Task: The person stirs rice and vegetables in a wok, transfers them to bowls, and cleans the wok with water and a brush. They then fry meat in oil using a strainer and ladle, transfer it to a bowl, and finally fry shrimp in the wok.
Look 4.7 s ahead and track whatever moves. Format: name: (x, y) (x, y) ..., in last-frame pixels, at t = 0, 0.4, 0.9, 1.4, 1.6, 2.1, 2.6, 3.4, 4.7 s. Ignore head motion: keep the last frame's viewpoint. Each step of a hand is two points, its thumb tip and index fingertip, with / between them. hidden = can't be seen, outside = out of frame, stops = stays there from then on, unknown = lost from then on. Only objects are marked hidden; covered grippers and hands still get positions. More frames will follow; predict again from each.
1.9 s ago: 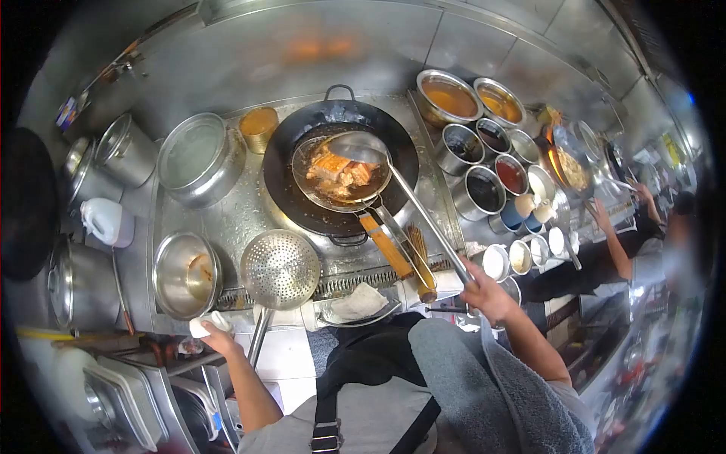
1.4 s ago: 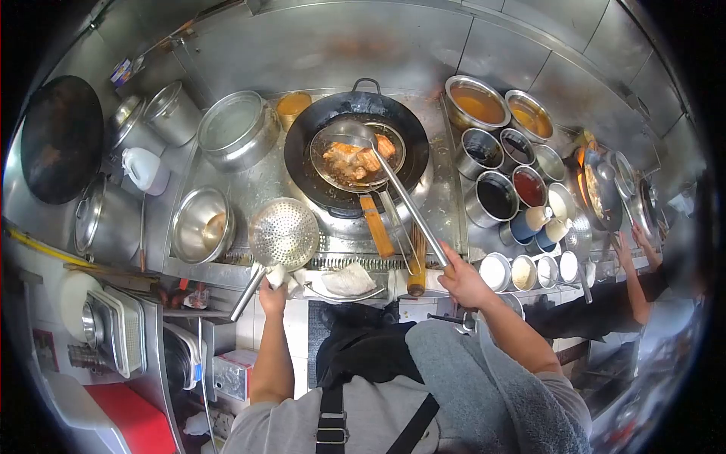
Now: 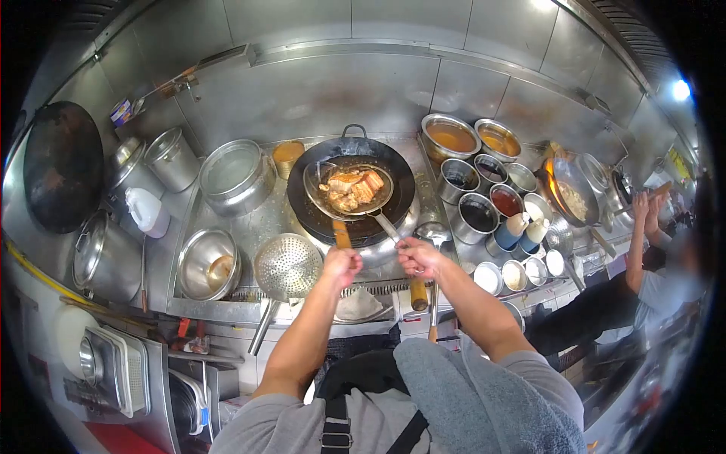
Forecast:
wire skimmer with wooden handle: (339, 221) (311, 216) (282, 188) (326, 189) (344, 193) (294, 198) (280, 195) (299, 186) (309, 229)
fine mesh strainer with metal handle: (361, 191) (375, 173) (390, 153) (402, 148) (394, 160) (392, 164) (394, 147) (345, 174) (230, 234)
browned meat chunks: (353, 188) (340, 195) (347, 199) (347, 199) (347, 199) (347, 199) (347, 199) (344, 209) (337, 193)
left hand: (355, 248)/(351, 245) (321, 259)/(318, 249) (286, 242)/(276, 228) (329, 240)/(324, 229) (343, 241)/(336, 229) (305, 254)/(299, 240) (285, 249)/(276, 235) (289, 226)/(282, 213) (233, 298)/(225, 283)
right hand: (400, 249)/(399, 243) (413, 247)/(408, 235) (438, 244)/(436, 220) (441, 243)/(439, 222) (431, 248)/(430, 229) (430, 250)/(427, 233) (439, 239)/(436, 218) (424, 240)/(409, 219) (289, 286)/(281, 277)

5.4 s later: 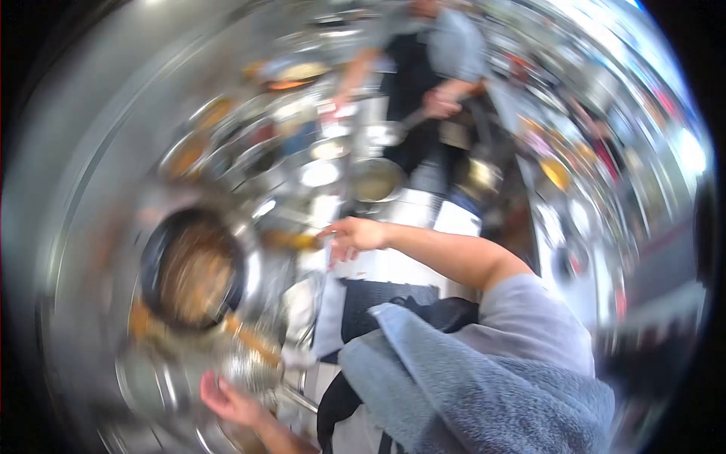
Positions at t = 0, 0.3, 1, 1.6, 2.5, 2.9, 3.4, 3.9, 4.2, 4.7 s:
small steel bowl: hidden (602, 257) (582, 264) (435, 318) (335, 323) (346, 320) (307, 341) outside outside outside
long steel tongs: hidden hidden hidden hidden (354, 230) (351, 226) (353, 115) (51, 194) hidden (53, 371)
red meat slices: hidden (600, 261) (580, 267) (426, 318) (334, 317) (346, 317) (305, 338) outside outside outside
left hand: (221, 380)/(204, 375) (318, 315)/(302, 302) (475, 282)/(475, 266) (404, 349)/(369, 317) (336, 334)/(322, 327) (351, 330)/(336, 326) (330, 368)/(302, 365) outside outside outside
right hand: (331, 242)/(320, 236) (531, 202)/(525, 191) (581, 276)/(576, 277) (428, 296)/(420, 299) (356, 228)/(357, 213) (356, 216)/(356, 213) (393, 67)/(392, 64) (130, 247)/(125, 244) (103, 429)/(89, 429) (60, 344)/(52, 350)

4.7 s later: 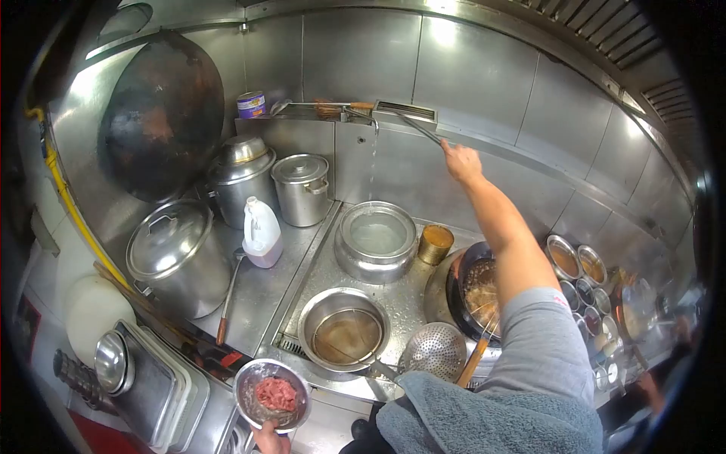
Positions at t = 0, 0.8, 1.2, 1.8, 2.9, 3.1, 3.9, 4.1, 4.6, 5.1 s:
small steel bowl: (272, 396) (332, 347) (347, 295) (463, 288) (495, 282) (493, 277) (467, 269) (470, 273) (470, 287) (477, 280)
long steel tongs: (417, 127) (393, 140) (453, 285) (541, 293) (575, 281) (559, 297) (566, 310) (550, 333) (550, 332) (546, 290)
red meat slices: (276, 395) (336, 348) (343, 295) (469, 299) (502, 291) (502, 281) (461, 275) (465, 279) (465, 293) (469, 285)
left hand: (278, 420)/(263, 406) (327, 373)/(315, 349) (336, 314)/(323, 290) (456, 297)/(459, 291) (491, 288)/(479, 269) (487, 270)/(477, 257) (462, 265)/(454, 260) (463, 269)/(456, 264) (463, 284)/(457, 280) (470, 275)/(461, 268)
right hand: (451, 151)/(439, 134) (427, 162)/(424, 153) (500, 302)/(494, 277) (581, 320)/(579, 302) (598, 308)/(601, 289) (585, 315)/(584, 294) (591, 321)/(588, 304) (589, 334)/(581, 321) (589, 328)/(581, 320) (566, 309)/(567, 296)

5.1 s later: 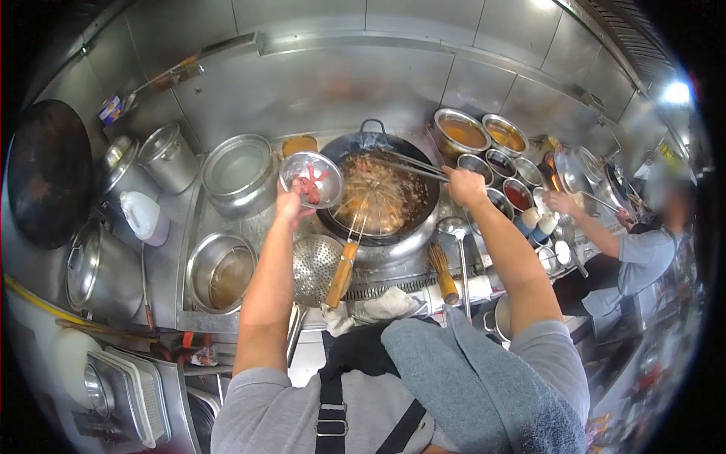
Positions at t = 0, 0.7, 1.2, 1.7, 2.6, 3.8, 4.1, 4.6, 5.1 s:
small steel bowl: (312, 179) (325, 168) (343, 157) (342, 158) (360, 188) outside hidden outside hidden
long steel tongs: (411, 166) (404, 171) (395, 175) (417, 170) (463, 278) hidden hidden hidden hidden
white hand towel: hidden hidden hidden hidden hidden hidden hidden (411, 356) (397, 337)
red meat slices: (305, 187) (326, 168) hidden hidden hidden hidden hidden hidden hidden
left hand: (297, 176)/(291, 173) (311, 150)/(304, 158) (334, 139)/(324, 146) (331, 140)/(329, 151) (332, 174)/(332, 179) outside outside (458, 397)/(451, 391) (390, 352)/(383, 347)
right hand: (449, 183)/(446, 166) (443, 184)/(437, 170) (441, 200)/(432, 178) (458, 198)/(450, 178) (475, 308)/(479, 293) outside outside outside (447, 375)/(443, 365)

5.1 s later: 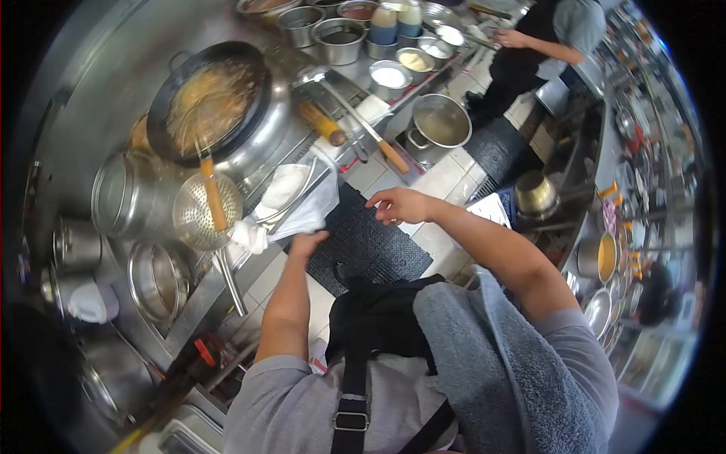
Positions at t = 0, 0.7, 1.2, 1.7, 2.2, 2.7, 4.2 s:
wire skimmer with wooden handle: (204, 153) (204, 153) (204, 153) (204, 153) (202, 154) (177, 154) (187, 156)
fine mesh strainer with metal handle: (162, 281) (162, 281) (162, 281) (123, 254) (174, 27) (222, 66) (203, 58)
white hand towel: (311, 210) (317, 200) (294, 259) hidden hidden hidden hidden
left hand: (326, 230)/(320, 229) (311, 223)/(318, 206) (213, 291)/(230, 278) (162, 252)/(160, 248) (216, 205)/(194, 185) (173, 206)/(164, 180) (191, 206)/(179, 187)
right hand: (380, 213)/(371, 205) (313, 226)/(296, 214) (333, 246)/(326, 249) (181, 249)/(186, 251) (226, 95)/(219, 85) (272, 83)/(262, 70) (258, 85)/(244, 62)

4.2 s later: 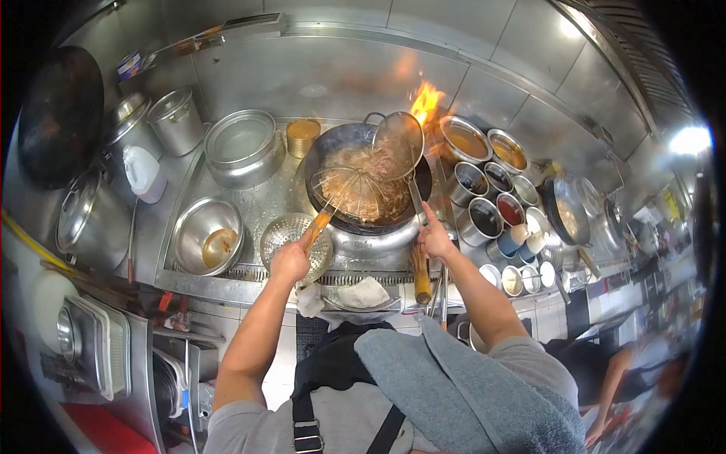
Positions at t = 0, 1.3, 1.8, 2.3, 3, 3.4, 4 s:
fine mesh strainer with metal handle: (397, 145) (386, 141) (386, 163) (396, 123) (417, 160) (383, 164) (399, 155)
left hand: (305, 252)/(309, 228) (348, 233)/(344, 210) (299, 250)/(297, 226) (290, 244)/(289, 219) (299, 249)/(297, 223) (305, 245)/(301, 217) (306, 255)/(299, 230)
right hand: (421, 229)/(427, 200) (465, 244)/(452, 210) (460, 235)/(445, 206) (453, 229)/(442, 190) (435, 237)/(438, 208) (423, 224)/(420, 206) (432, 232)/(433, 212)

